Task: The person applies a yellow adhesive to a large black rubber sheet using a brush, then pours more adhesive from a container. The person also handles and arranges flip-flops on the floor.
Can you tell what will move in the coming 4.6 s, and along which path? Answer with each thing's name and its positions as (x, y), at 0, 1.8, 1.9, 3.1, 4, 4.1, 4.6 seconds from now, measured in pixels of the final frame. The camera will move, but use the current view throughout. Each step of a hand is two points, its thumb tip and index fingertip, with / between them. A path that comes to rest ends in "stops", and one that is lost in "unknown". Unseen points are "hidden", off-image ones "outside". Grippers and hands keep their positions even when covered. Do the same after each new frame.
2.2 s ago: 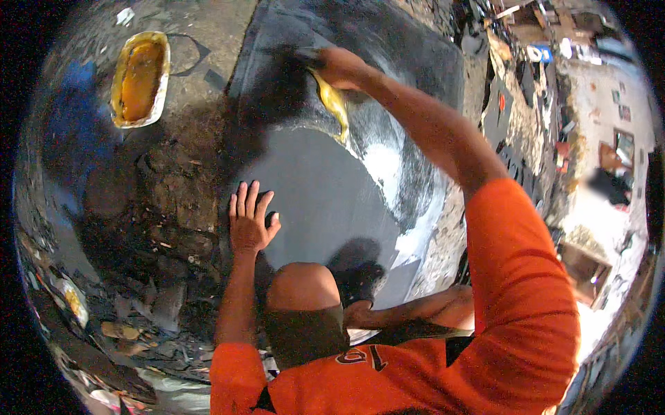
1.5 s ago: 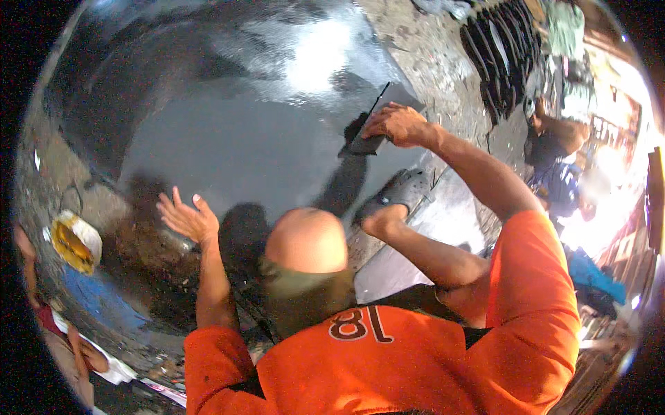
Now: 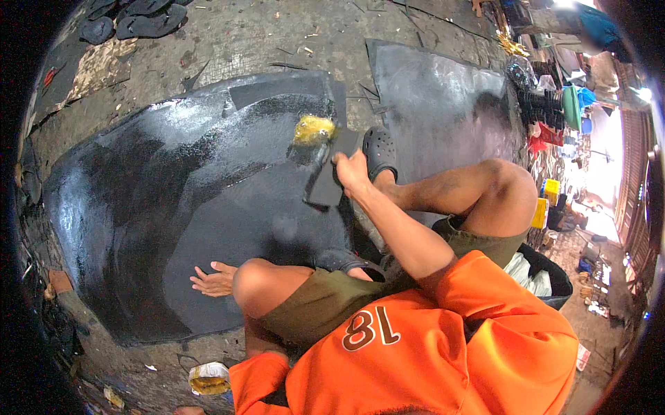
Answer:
dark flat rectangular glue spreader: (332, 170) (312, 125) (303, 122) (262, 131) (179, 317) (183, 322) (196, 281)
left hand: (211, 263)/(196, 268) (217, 264)/(200, 269) (218, 264)/(201, 270) (255, 287)/(247, 304) (259, 304)/(255, 312) (260, 305)/(256, 311) (268, 296)/(273, 288)
right hand: (337, 156)/(341, 144) (309, 121)/(305, 113) (297, 118)/(295, 110) (248, 130)/(244, 123) (181, 318)/(174, 313) (189, 324)/(183, 320) (187, 272)/(195, 277)

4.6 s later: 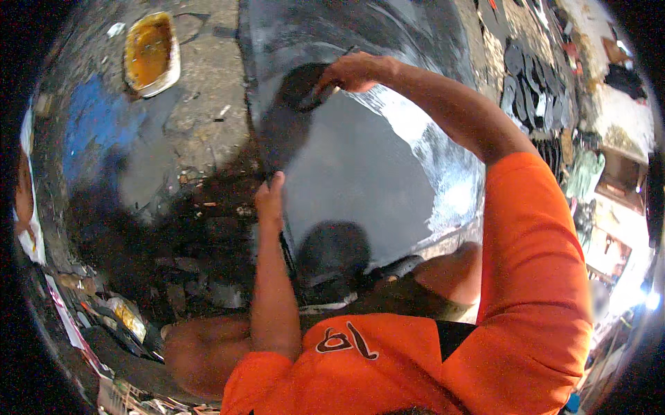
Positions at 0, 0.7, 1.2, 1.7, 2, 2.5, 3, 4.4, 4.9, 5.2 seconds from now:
dark flat rectangular glue spreader: (324, 87) (464, 224) (497, 236) (482, 144) (454, 162) (395, 95) (312, 51) (433, 171) (385, 186) (427, 243)
large black rubber sheet: (364, 114) (360, 158) (370, 155) (403, 102) (399, 99) (400, 97) (396, 94) (414, 148) stops
left hand: (281, 176)/(275, 182) (269, 180)/(257, 188) (283, 188)/(258, 189) (335, 148)/(324, 143) (326, 152)/(320, 160) (322, 157)/(316, 155) (327, 157)/(322, 155) (303, 165)/(298, 159) (283, 181)/(280, 173) (288, 177)/(281, 167)
right hand: (347, 84)/(326, 88) (445, 234)/(426, 226) (464, 233)/(457, 221) (461, 132)/(464, 120) (437, 164)/(437, 145) (392, 84)/(393, 85) (336, 53)/(319, 50) (417, 139)/(410, 124) (398, 174)/(383, 170) (410, 242)/(394, 235)

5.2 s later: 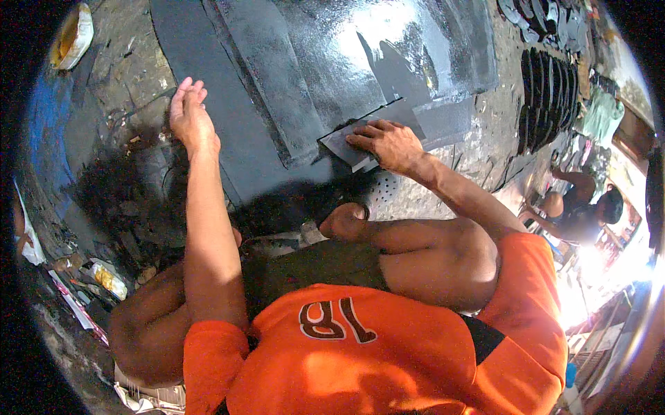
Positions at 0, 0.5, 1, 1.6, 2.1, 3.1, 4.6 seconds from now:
dark flat rectangular glue spreader: (366, 135) (364, 10) (389, 127) (402, 21) (423, 108) (400, 102) (400, 102)
left hand: (193, 87)/(191, 79) (323, 165)/(329, 167) (319, 159)/(319, 158) (306, 158)/(314, 162) (313, 149)/(318, 157) unknown
right hand: (376, 148)/(352, 138) (380, 13)/(362, 1) (410, 133)/(392, 122) (429, 37)/(408, 22) (457, 120)/(447, 104) (537, 111)/(513, 84) unknown

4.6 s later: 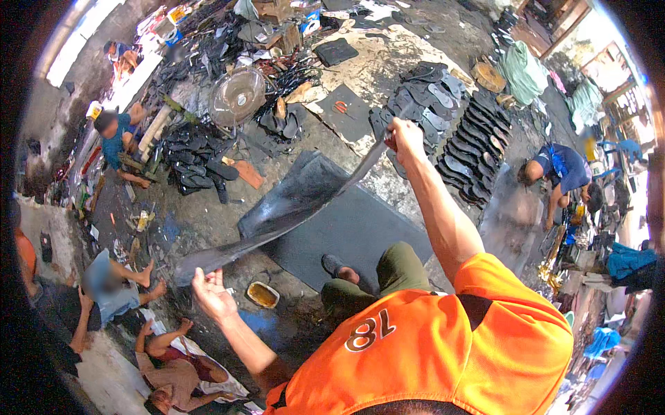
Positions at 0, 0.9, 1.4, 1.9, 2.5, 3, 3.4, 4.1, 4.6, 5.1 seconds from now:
large black rubber sheet: (296, 197) outside outside outside (452, 16) (431, 21) (437, 17) hidden hidden hidden
left hand: (195, 272)/(200, 270) outside outside outside outside outside (389, 1)/(386, 1) (431, 51)/(427, 48) (402, 116)/(402, 110) (316, 296)/(320, 289)
right hand: (393, 121)/(393, 125) outside outside outside (449, 24)/(448, 27) (353, 30)/(354, 37) (365, 37)/(366, 44) (307, 46)/(291, 54) (303, 120)/(289, 130) (240, 226)/(238, 223)

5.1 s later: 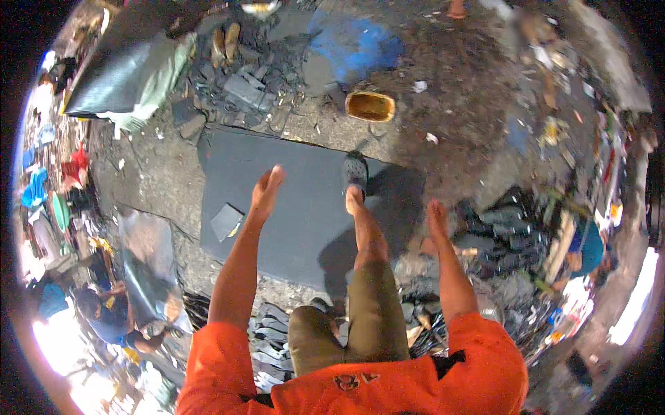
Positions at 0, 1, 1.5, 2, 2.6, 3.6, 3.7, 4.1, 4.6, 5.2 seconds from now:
white plastic glue tub: (371, 106) (154, 162) (77, 246) (48, 229) (44, 186) (69, 157) (70, 155) (70, 147) (70, 150) (76, 152)
small blue and white can cap: hidden hidden hidden hidden (62, 123) (106, 83) (109, 84) (119, 76) (104, 88) hidden
left hand: (277, 168)/(281, 172) (147, 185)/(165, 174) (85, 271)/(93, 258) (53, 248)/(61, 243) (42, 200)/(48, 198) (66, 169)/(72, 168) (67, 167)/(73, 167) (67, 160)/(73, 160) (69, 162)/(75, 163) (82, 162)/(88, 166)
right hand: (430, 203)/(434, 199) (216, 76)/(224, 104) (138, 82)/(155, 85) (53, 125)/(58, 120) (65, 122)/(67, 117) (110, 76)/(113, 72) (112, 79)/(116, 74) (122, 81)/(126, 70) (99, 77)/(102, 71) (68, 105)/(71, 104)

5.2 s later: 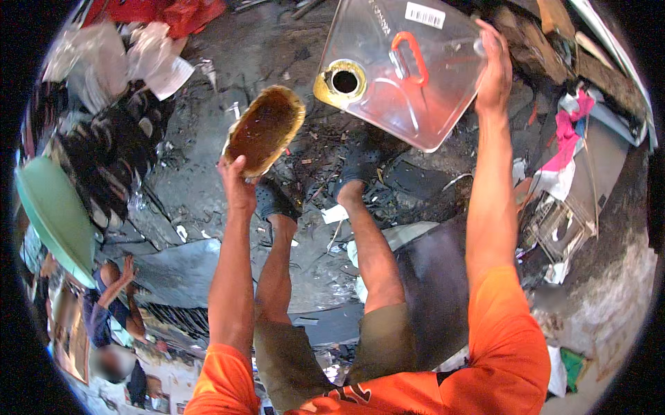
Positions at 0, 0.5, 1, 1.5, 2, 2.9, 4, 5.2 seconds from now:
white plastic glue tub: (264, 132) (233, 145) (235, 148) (261, 117) (292, 96) stops
yellow metal glue can with red handle: (403, 67) (328, 89) (317, 94) (379, 72) (399, 78) (399, 82) (404, 82) (415, 64)
left hand: (241, 159)/(233, 147) (247, 153)/(229, 144) (247, 152)/(234, 141) (261, 124)/(253, 108) (302, 144)/(300, 143) (438, 142)/(442, 134) (427, 144)/(428, 136) (287, 128)/(293, 108)
right hand: (491, 36)/(477, 23) (339, 124)/(352, 99) (331, 131)/(345, 106) (464, 55)/(456, 38) (484, 57)/(478, 46) (484, 70)/(483, 60) (495, 76)/(495, 63) (506, 64)/(497, 55)

